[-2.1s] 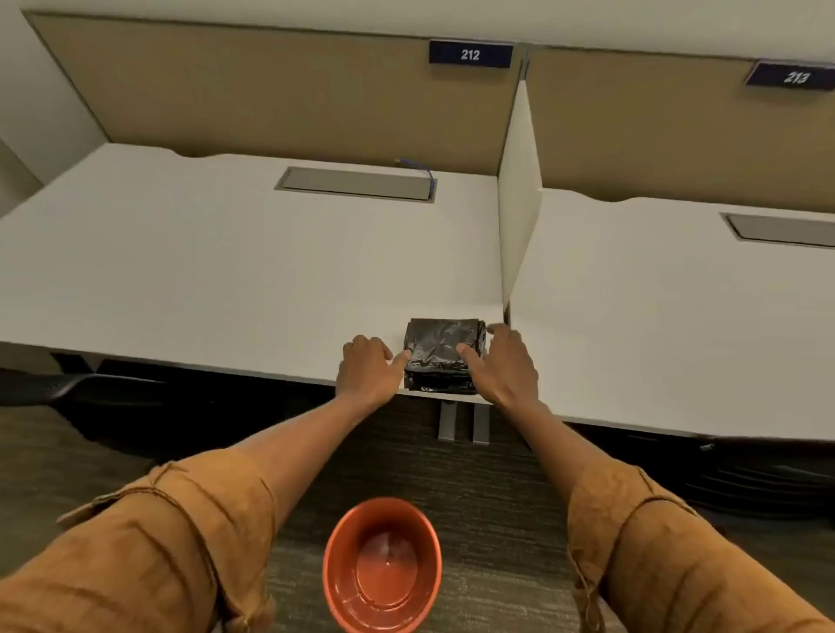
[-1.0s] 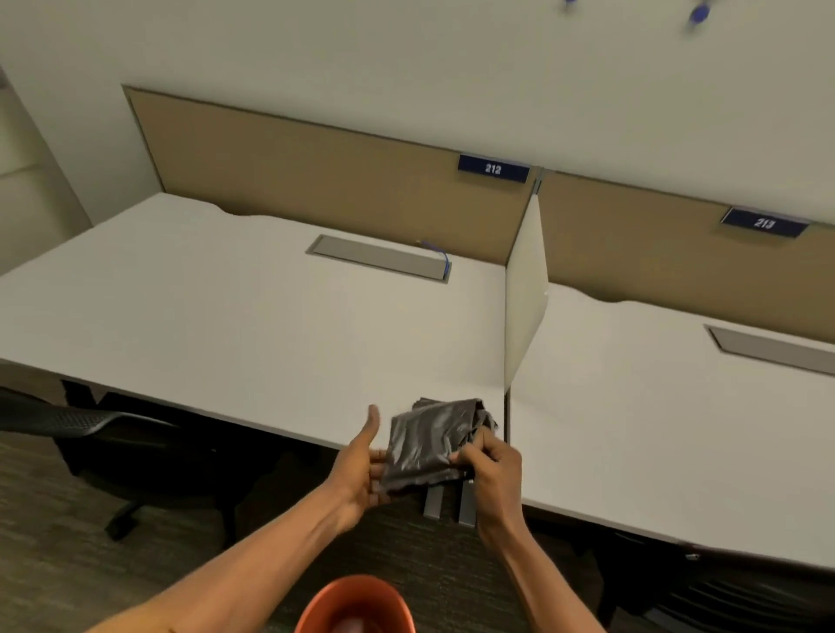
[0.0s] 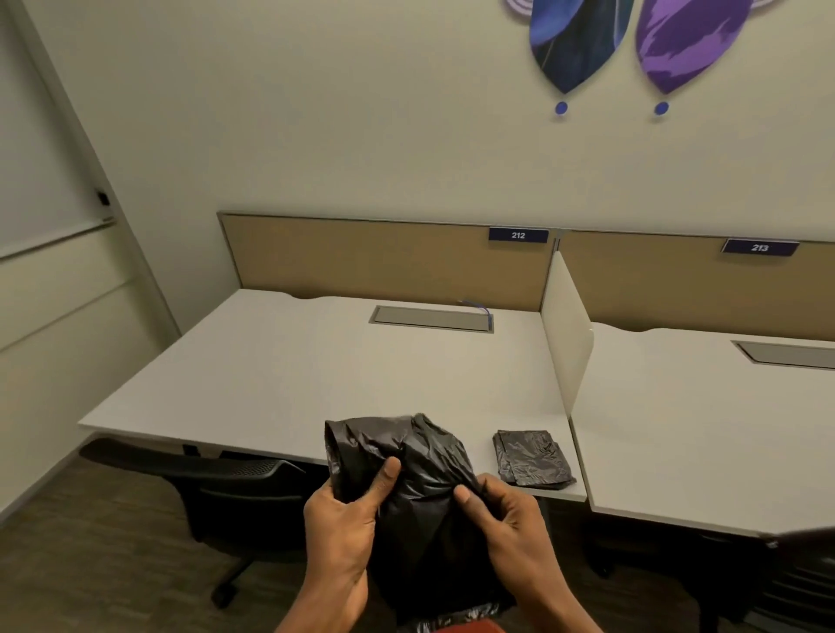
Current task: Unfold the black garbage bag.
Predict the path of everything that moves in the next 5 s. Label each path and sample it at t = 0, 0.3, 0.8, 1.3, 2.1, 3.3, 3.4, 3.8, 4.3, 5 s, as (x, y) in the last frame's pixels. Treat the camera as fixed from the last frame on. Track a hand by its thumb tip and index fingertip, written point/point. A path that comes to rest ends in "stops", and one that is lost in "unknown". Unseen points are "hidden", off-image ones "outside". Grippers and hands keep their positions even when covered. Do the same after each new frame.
black garbage bag: (420, 512) (433, 521) (413, 527) (393, 521) (431, 576) (413, 616) (411, 616) (418, 615) (434, 590) (432, 570)
left hand: (400, 460)/(394, 466) (401, 493)/(407, 484) (362, 495)/(360, 483) (368, 476)/(365, 475) (444, 537)/(410, 525) (332, 536)/(340, 557) (314, 528)/(326, 562) (334, 543)/(339, 577) (310, 552)/(304, 576) (298, 581)/(308, 595)
right hand: (457, 492)/(450, 504) (477, 468)/(453, 483) (496, 480)/(495, 488) (422, 541)/(417, 499) (435, 512)/(432, 503) (462, 544)/(480, 534) (473, 554)/(490, 534) (532, 544)/(524, 538) (505, 569)/(518, 577) (562, 565)/(553, 574)

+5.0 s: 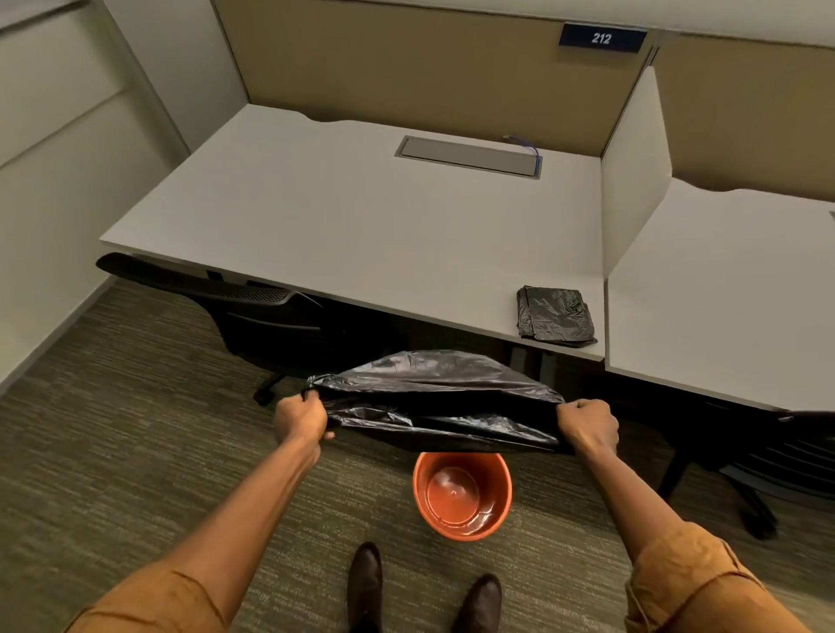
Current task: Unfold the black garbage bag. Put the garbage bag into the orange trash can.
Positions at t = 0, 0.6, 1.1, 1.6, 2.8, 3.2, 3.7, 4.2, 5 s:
black garbage bag: (438, 402) (469, 454) (468, 480) (459, 488) (464, 505) (461, 494) (461, 487) stops
left hand: (313, 396)/(322, 407) (369, 436)/(384, 438) (384, 454)/(395, 466) (399, 475)/(404, 478) (406, 474)/(411, 480) (405, 447)/(407, 448) (414, 442)/(415, 441) (426, 433)/(425, 435) (438, 421)/(434, 436)
right hand: (567, 413)/(556, 418) (577, 476)/(572, 486) (559, 493)/(556, 505) (513, 500)/(515, 508) (526, 525)/(526, 524) (517, 492)/(522, 489) (509, 470)/(511, 466) (502, 454)/(500, 454) (500, 436)/(501, 442)

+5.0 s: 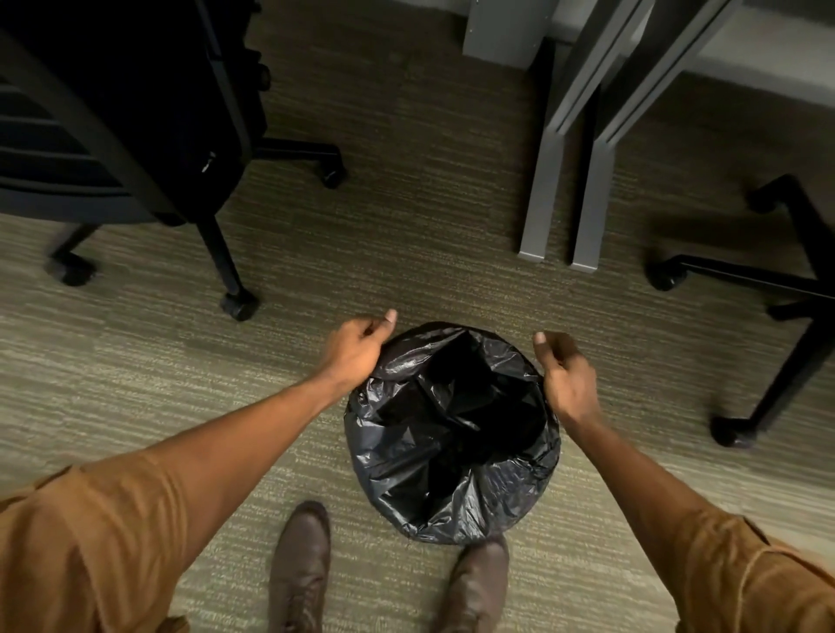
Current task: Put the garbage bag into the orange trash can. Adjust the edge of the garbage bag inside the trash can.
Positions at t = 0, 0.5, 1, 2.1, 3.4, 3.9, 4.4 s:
left hand: (398, 308)/(393, 337) (379, 313)/(385, 328) (392, 320)/(399, 350) (437, 412)/(430, 398) (484, 520)/(436, 485) (396, 439)/(361, 409) (369, 454)/(362, 446)
right hand: (539, 334)/(534, 341) (520, 339)/(512, 339) (495, 333)/(484, 346) (489, 384)/(486, 362) (442, 415)/(442, 369) (527, 456)/(577, 437) (507, 452)/(537, 445)

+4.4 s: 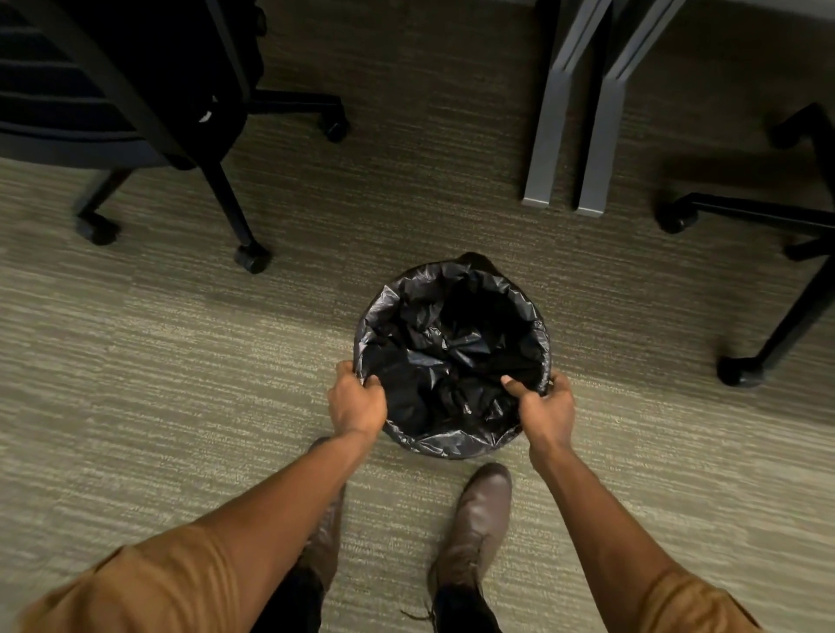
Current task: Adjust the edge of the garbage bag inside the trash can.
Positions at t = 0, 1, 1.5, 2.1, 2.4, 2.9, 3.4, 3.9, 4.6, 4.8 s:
left hand: (373, 380)/(367, 374) (353, 322)/(404, 342) (336, 298)/(369, 335) (358, 293)/(401, 316) (381, 352)/(357, 354) (389, 414)/(372, 395) (389, 380)/(347, 373) (383, 396)/(364, 374) (366, 376)/(356, 351) (371, 368)/(363, 345)
right hand: (503, 377)/(533, 373) (472, 442)/(498, 411) (477, 443)/(496, 416) (475, 444)/(485, 421) (499, 387)/(561, 375) (457, 314)/(470, 259) (498, 290)/(550, 257) (494, 379)/(547, 342) (519, 400)/(544, 377) (525, 392)/(545, 369)

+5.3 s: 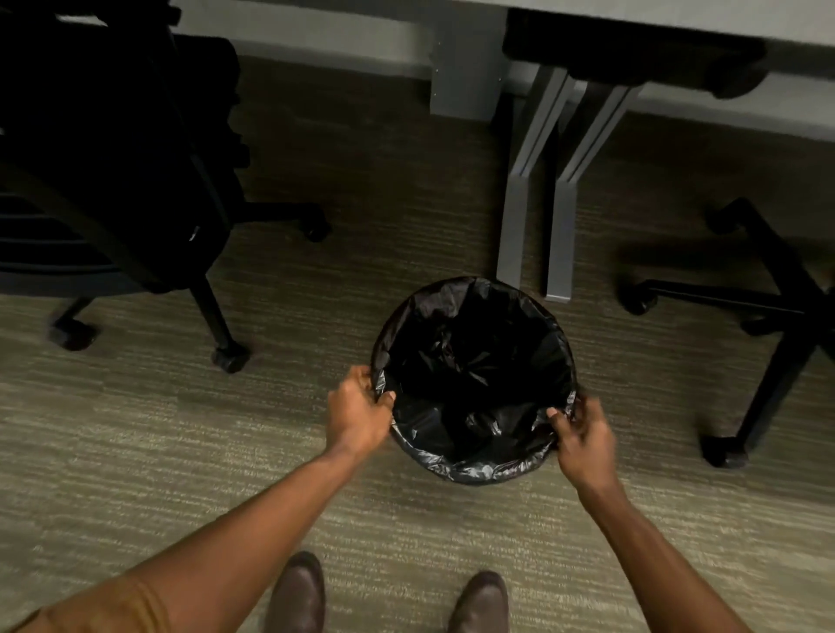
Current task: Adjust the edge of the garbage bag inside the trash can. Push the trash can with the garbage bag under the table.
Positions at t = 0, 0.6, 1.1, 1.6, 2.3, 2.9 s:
black garbage bag: (474, 378) (500, 303) (501, 306) (496, 304) (499, 301) (499, 297)
orange trash can: (474, 380) (500, 304) (501, 307) (496, 307) (499, 303) (499, 299)
left hand: (390, 393)/(376, 372) (434, 318)/(422, 315) (434, 325)/(425, 315) (428, 316)/(424, 305) (429, 308)/(431, 300) (414, 301)/(385, 297)
right hand: (549, 411)/(562, 391) (568, 322)/(576, 304) (570, 324)/(580, 311) (559, 320)/(572, 307) (563, 328)/(576, 315) (551, 342)/(596, 314)

